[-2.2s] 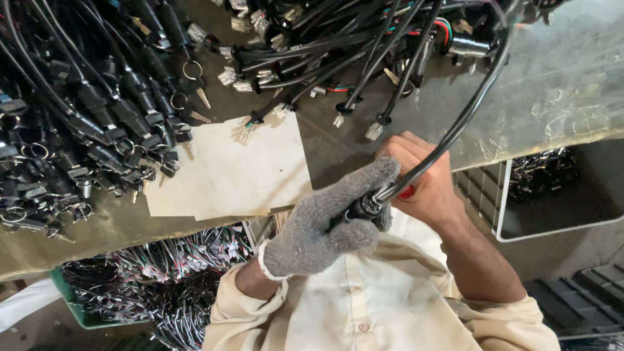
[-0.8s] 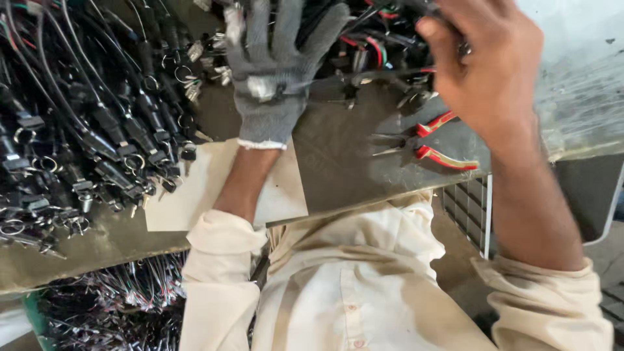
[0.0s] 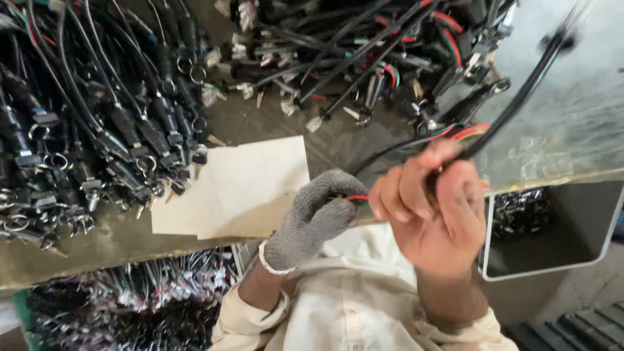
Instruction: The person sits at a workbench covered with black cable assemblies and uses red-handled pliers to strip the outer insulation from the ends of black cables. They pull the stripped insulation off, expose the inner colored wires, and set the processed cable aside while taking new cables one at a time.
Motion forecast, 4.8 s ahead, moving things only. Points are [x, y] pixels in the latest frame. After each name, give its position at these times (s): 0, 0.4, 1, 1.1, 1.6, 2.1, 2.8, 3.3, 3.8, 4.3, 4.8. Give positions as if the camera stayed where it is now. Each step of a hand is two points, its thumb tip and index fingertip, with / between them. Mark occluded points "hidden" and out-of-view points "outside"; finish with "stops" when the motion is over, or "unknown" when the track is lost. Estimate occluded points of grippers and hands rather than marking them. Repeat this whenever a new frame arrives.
red-handled pliers: [456, 142] [456, 142] [456, 142] [456, 142] [456, 142] [456, 142] [456, 142] [456, 142] [456, 142] [441, 155] [385, 187]
black cable with key switch: [458, 158] [351, 271] [407, 265] [474, 283] [344, 113] [291, 210] [288, 172] [291, 150] [320, 138] [349, 115] [428, 147]
left hand: [353, 204]/[358, 193] [298, 184]/[333, 167] [404, 286]/[405, 279] [428, 300]/[428, 294] [332, 188]/[345, 167] [350, 210]/[335, 187] [361, 197]/[345, 164] [364, 214]/[369, 180] [362, 207]/[367, 194] [338, 192]/[340, 175] [344, 221]/[349, 175]
right hand: [448, 181]/[413, 179] [342, 272]/[328, 243] [466, 276]/[464, 266] [584, 299]/[577, 295] [376, 161]/[366, 133] [366, 197]/[364, 170] [369, 198]/[367, 172] [362, 205]/[346, 200] [366, 218]/[351, 187] [420, 177]/[453, 143] [373, 196]/[379, 184]

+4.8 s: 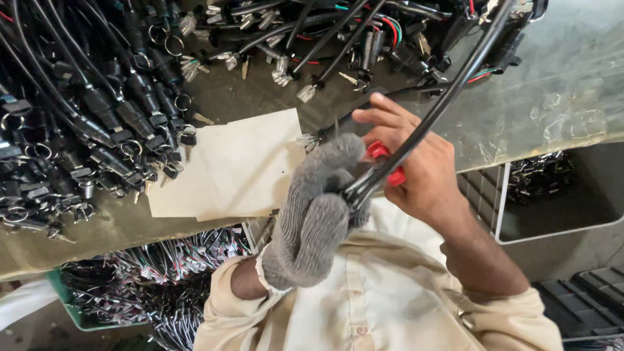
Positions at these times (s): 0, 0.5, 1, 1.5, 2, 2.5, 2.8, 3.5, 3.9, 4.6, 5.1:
red-handled pliers: [384, 163] [381, 172] [386, 181] [377, 179] [371, 171] [389, 139] stops
black cable with key switch: [436, 112] [410, 98] [432, 101] [431, 98] [425, 124] hidden hidden hidden hidden hidden hidden
black cable with key switch: [421, 90] [421, 90] [421, 90] [421, 90] [421, 90] [407, 93] [459, 59] [395, 278] [343, 212] [485, 157] [294, 185]
left hand: [343, 199]/[348, 149] [359, 203]/[337, 140] [336, 192]/[342, 152] [344, 199]/[346, 144] [336, 201]/[339, 144] [109, 119]/[44, 82] [313, 158]/[286, 123] [364, 171]/[363, 117] [322, 201]/[340, 171] [369, 207]/[384, 197] [352, 187]/[339, 161]
right hand: [377, 168]/[383, 156] [375, 174]/[371, 150] [378, 183]/[386, 161] [363, 169]/[373, 161] [354, 180]/[369, 161] [401, 126]/[396, 92] [470, 72]/[481, 58] [360, 245]/[357, 230] [352, 203]/[369, 174] outside/[531, 76] [386, 183]/[371, 153]

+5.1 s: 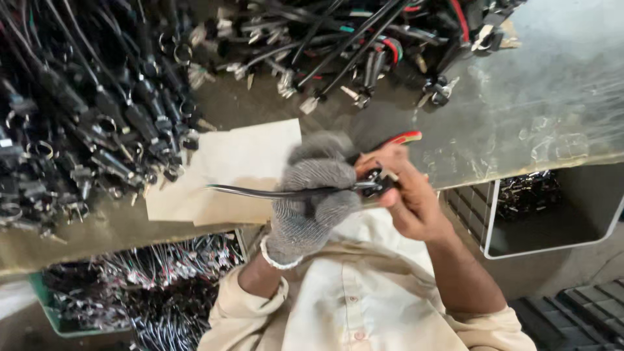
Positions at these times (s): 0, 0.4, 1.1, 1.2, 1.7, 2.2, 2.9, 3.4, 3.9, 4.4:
red-handled pliers: [392, 146] [392, 146] [392, 146] [392, 146] [392, 146] [392, 146] [408, 157] [381, 183] stops
black cable with key switch: [297, 193] [276, 207] [276, 166] [280, 153] [266, 162] [268, 173] [348, 107] [421, 129] [397, 119] [423, 114]
left hand: [349, 197]/[337, 171] [376, 201]/[361, 178] [363, 193]/[348, 158] [361, 192]/[354, 159] [368, 216]/[370, 178] [361, 222]/[364, 212] [338, 186]/[350, 165] [355, 223]/[359, 170] [358, 212]/[339, 159] [338, 194]/[342, 158]
right hand: [381, 195]/[368, 165] [371, 198]/[366, 163] [373, 180]/[353, 167] [373, 178]/[353, 166] [362, 200]/[346, 192] [359, 222]/[336, 193] [381, 180]/[404, 149] [350, 180]/[381, 168] [364, 188]/[369, 168] [371, 190]/[383, 172]

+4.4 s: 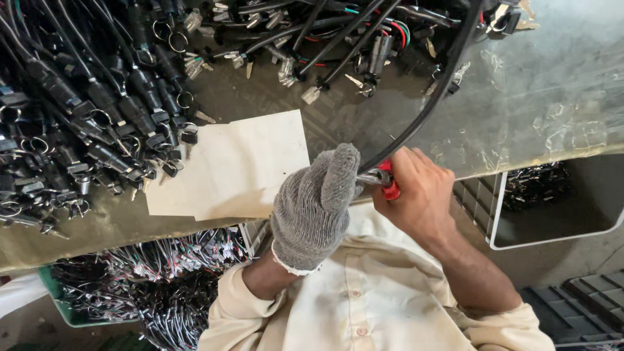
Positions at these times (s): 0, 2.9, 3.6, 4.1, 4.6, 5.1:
red-handled pliers: [387, 179] [389, 121] stops
black cable with key switch: hidden hidden [384, 152] [338, 188] [437, 249] [435, 163]
left hand: [342, 187]/[346, 151] [379, 183]/[377, 143] [343, 160]/[352, 143] [333, 184]/[338, 150] [414, 282]/[408, 246] [343, 220]/[371, 210]

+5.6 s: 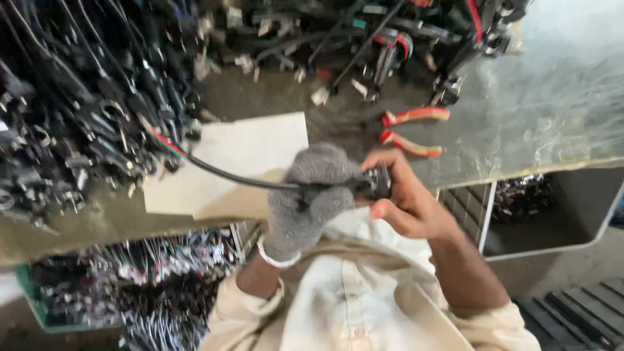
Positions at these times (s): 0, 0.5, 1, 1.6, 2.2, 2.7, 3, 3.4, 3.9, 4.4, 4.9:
red-handled pliers: [390, 128] [390, 128] [390, 128] [390, 128] [390, 128] [390, 128] [390, 128] [390, 128] [391, 129] [395, 179] [391, 170]
black cable with key switch: [273, 185] [258, 155] [276, 128] [322, 129] [318, 106] [383, 99] [440, 125] [460, 137] [379, 112] [413, 115] [417, 142]
left hand: [353, 189]/[342, 172] [365, 189]/[349, 166] [359, 178]/[334, 136] [372, 209]/[375, 164] [365, 196]/[368, 184] [350, 186]/[355, 160] [374, 194]/[382, 164] [362, 216]/[365, 163] [316, 181]/[327, 164] [341, 182]/[354, 153] [346, 220]/[339, 183]
right hand: [378, 201]/[363, 172] [384, 190]/[366, 156] [362, 187]/[364, 157] [365, 193]/[356, 193] [371, 201]/[353, 171] [389, 148]/[418, 110] [394, 171]/[403, 162] [390, 179]/[395, 178] [373, 142]/[421, 102] [378, 179]/[387, 151] [362, 168]/[384, 155]

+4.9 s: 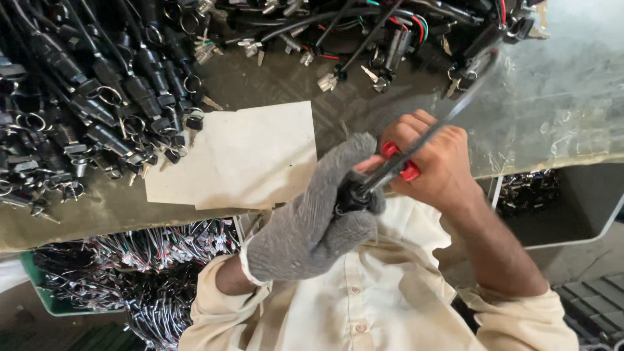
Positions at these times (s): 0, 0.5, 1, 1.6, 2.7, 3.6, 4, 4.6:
red-handled pliers: [399, 162] [390, 171] [394, 178] [393, 185] [386, 124] stops
black cable with key switch: [429, 134] [437, 108] [443, 109] [452, 154] hidden hidden hidden hidden
black cable with key switch: hidden hidden hidden hidden hidden [354, 198] [311, 168] [497, 236]
left hand: [352, 213]/[346, 175] [369, 207]/[347, 150] [351, 187]/[356, 148] [371, 225]/[378, 161] [364, 152]/[349, 102] [367, 168]/[388, 152] [258, 150]/[291, 144] [451, 253]/[451, 242]
right hand: [369, 160]/[393, 146] [366, 164]/[384, 156] [384, 180]/[393, 161] [349, 175]/[381, 162] outside [359, 220]/[339, 199] [353, 186]/[373, 183] [619, 243]/[590, 241]

